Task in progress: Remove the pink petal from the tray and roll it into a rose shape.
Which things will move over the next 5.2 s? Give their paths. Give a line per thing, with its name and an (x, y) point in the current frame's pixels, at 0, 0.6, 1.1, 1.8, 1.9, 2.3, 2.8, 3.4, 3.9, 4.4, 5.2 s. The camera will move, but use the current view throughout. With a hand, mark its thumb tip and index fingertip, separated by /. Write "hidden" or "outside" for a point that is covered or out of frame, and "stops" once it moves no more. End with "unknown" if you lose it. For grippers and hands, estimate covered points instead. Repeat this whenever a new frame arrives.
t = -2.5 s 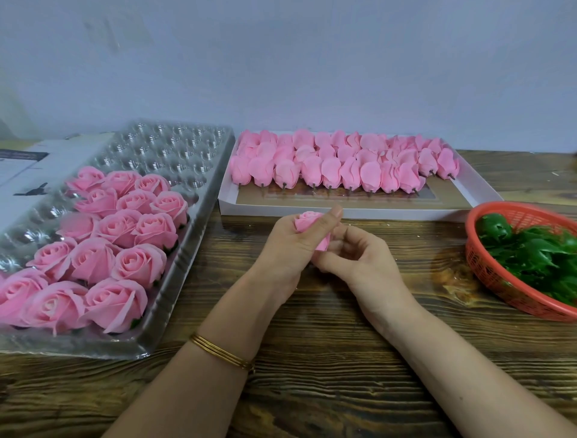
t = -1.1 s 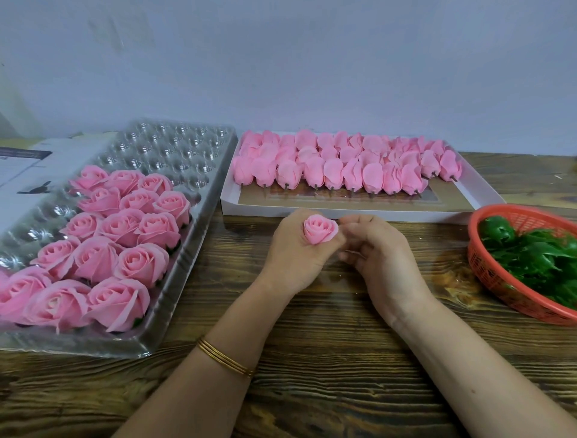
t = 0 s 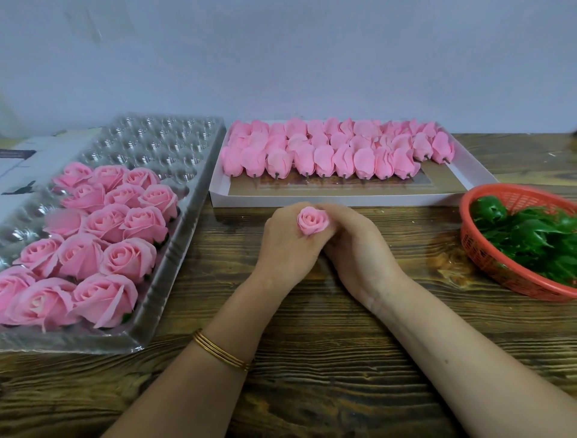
pink artificial rose: (312, 220) (299, 210) (300, 212) (301, 212) (301, 212) (299, 212) (299, 211) (309, 224) (309, 218) (291, 210) (292, 210)
left hand: (333, 218)/(327, 231) (329, 202)/(325, 216) (329, 203)/(324, 222) (332, 208)/(332, 221) (333, 209)/(332, 222) (331, 210)/(331, 218) (330, 210)/(331, 216) (341, 223)/(342, 235) (341, 213)/(335, 236) (327, 194)/(322, 212) (328, 201)/(326, 214)
right hand: (318, 212)/(300, 213) (292, 243)/(298, 223) (294, 246)/(292, 229) (293, 250)/(298, 227) (297, 250)/(298, 226) (295, 250)/(299, 227) (314, 243)/(299, 219) (309, 217)/(313, 217) (324, 204)/(310, 215) (294, 251)/(304, 224) (294, 249)/(305, 226)

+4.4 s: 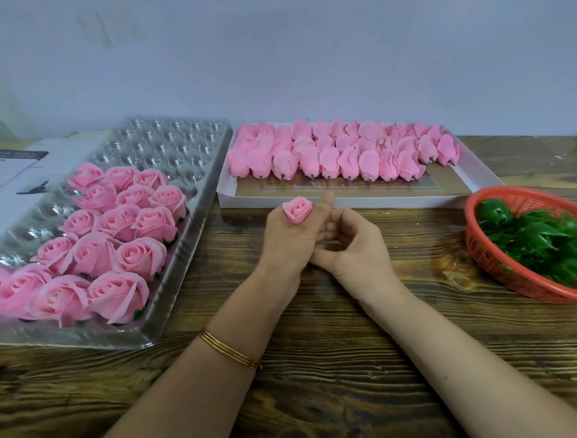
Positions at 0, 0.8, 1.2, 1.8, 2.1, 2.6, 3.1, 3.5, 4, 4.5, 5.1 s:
pink artificial rose: (298, 211) (299, 211) (305, 210) (305, 208) (300, 208) (298, 206) (304, 207) (312, 214) (316, 224) (317, 223) (305, 210)
left hand: (332, 196)/(328, 213) (334, 203)/(331, 215) (342, 207)/(340, 220) (343, 206)/(348, 216) (341, 202)/(346, 213) (338, 197)/(349, 212) (339, 208)/(348, 215) (338, 215)/(331, 217) (342, 226)/(343, 231) (344, 223)/(344, 230) (336, 205)/(334, 218)
right hand: (300, 252)/(310, 225) (300, 249)/(311, 227) (305, 245)/(309, 231) (309, 241)/(306, 234) (306, 245)/(300, 232) (309, 236)/(305, 232) (308, 240)/(302, 233) (333, 211)/(324, 208) (326, 216)/(317, 216) (327, 209)/(317, 217) (303, 248)/(309, 228)

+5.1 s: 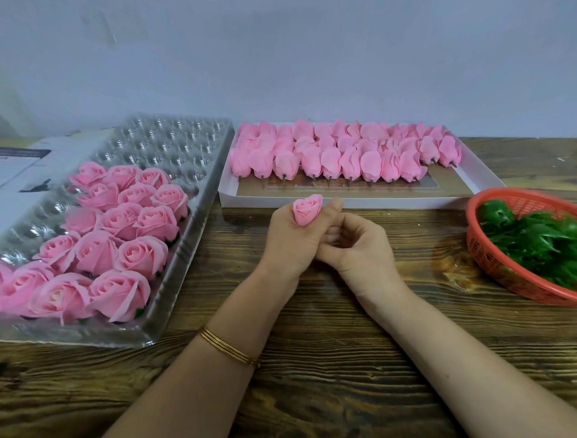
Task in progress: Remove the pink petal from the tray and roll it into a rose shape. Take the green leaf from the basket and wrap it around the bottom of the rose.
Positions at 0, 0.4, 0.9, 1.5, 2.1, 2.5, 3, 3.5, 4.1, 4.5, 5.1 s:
pink artificial rose: (307, 210) (306, 210) (305, 210) (296, 206) stops
green plastic leaf calyx: (495, 213) (495, 213) (495, 213) (495, 213) (495, 213) (495, 213) (494, 209) (497, 206) (509, 195) (512, 192) (519, 178)
left hand: (338, 205)/(335, 219) (342, 202)/(339, 216) (342, 202)/(340, 216) (327, 197)/(329, 213) (323, 191)/(322, 214) stops
right hand: (304, 248)/(310, 228) (304, 245)/(308, 239) (305, 246)/(307, 231) (328, 240)/(321, 225) (447, 177)/(448, 174) (510, 206)/(523, 185) (475, 222)/(493, 216) (478, 221)/(495, 212) (491, 202)/(513, 178) (489, 201)/(513, 180) (502, 188)/(513, 161)

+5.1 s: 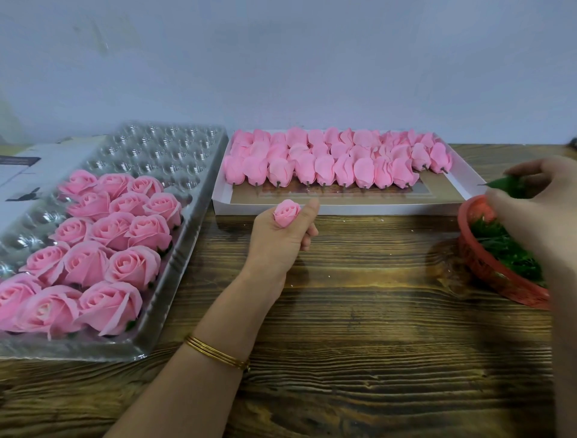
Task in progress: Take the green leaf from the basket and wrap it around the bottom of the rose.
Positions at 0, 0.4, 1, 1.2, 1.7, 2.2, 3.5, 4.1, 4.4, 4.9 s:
pink artificial rose: (287, 213) (286, 213) (286, 212) (282, 211) (288, 213) (296, 216) (301, 219) (300, 220) (301, 220) (304, 221)
green plastic leaf calyx: (508, 187) (443, 181) (354, 219) (332, 235) (313, 245) (314, 241) (313, 240) (311, 240) (312, 242) (318, 238)
left hand: (317, 200)/(314, 221) (316, 200)/(314, 222) (315, 198)/(315, 222) (308, 195)/(315, 217) (310, 189)/(315, 220) (318, 194)/(321, 227) (323, 197)/(346, 198) (319, 194)/(342, 198) (336, 191)/(346, 199) (329, 193)/(348, 198)
right hand: (492, 194)/(502, 169) (429, 201)/(437, 171) (358, 232)/(345, 202) (328, 251)/(325, 229) (307, 261)/(309, 236) (300, 260)/(309, 231) (318, 246)/(312, 229) (324, 240)/(312, 232) (322, 241)/(305, 237) (319, 248)/(316, 227)

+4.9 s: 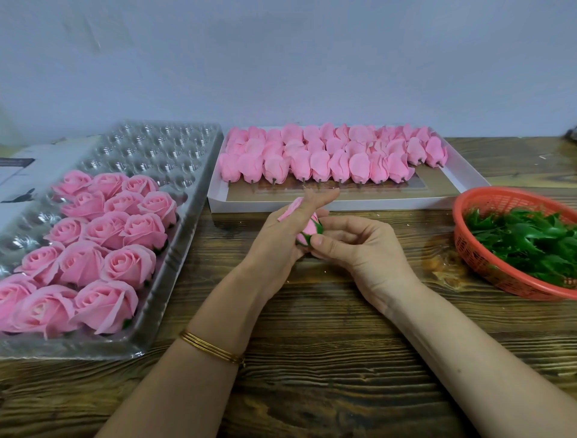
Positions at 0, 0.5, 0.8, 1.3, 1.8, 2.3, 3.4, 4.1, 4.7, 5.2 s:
pink artificial rose: (298, 217) (304, 219) (304, 219) (316, 212) (308, 217) (309, 217) (321, 235) (318, 228) stops
left hand: (322, 188)/(342, 193) (327, 205)/(347, 210) (333, 213)/(342, 211) (342, 230)/(341, 221) (342, 229)/(348, 225) (341, 223)/(345, 225) (351, 250)/(343, 244) (344, 241)/(334, 245) (344, 245)/(349, 243) (337, 236)/(330, 241)
right hand: (314, 243)/(311, 223) (298, 250)/(304, 233) (300, 246)/(303, 234) (311, 240)/(316, 228) (307, 253)/(301, 228) (308, 258)/(300, 229) (313, 232)/(307, 223) (302, 239)/(297, 208) (310, 222)/(305, 197) (303, 234)/(300, 201)

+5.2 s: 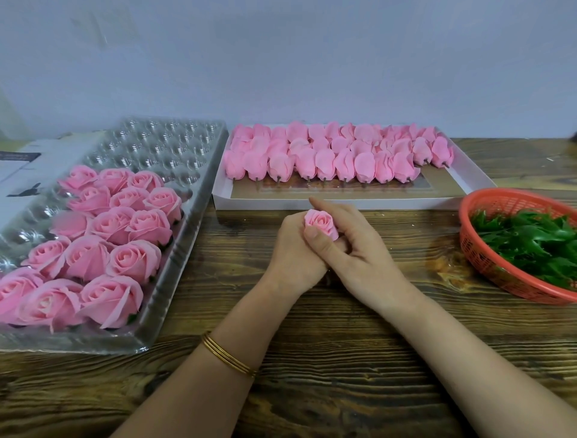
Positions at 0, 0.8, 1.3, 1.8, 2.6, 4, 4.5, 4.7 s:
pink artificial rose: (321, 225) (334, 229) (328, 231) (336, 238) (340, 236) (340, 240) (339, 238) (336, 243)
left hand: (343, 235)/(335, 240) (340, 231)/(341, 245) (338, 235)/(341, 246) (364, 261)/(356, 252) (372, 274)/(370, 240) (374, 276)/(375, 249) (368, 273)/(359, 260) (363, 271)/(366, 249)
right hand: (309, 232)/(305, 199) (311, 221)/(305, 210) (302, 238)/(298, 210) (334, 234)/(324, 195) (321, 260)/(309, 231) (334, 227)/(318, 216) (341, 207)/(327, 209) (316, 221)/(317, 221)

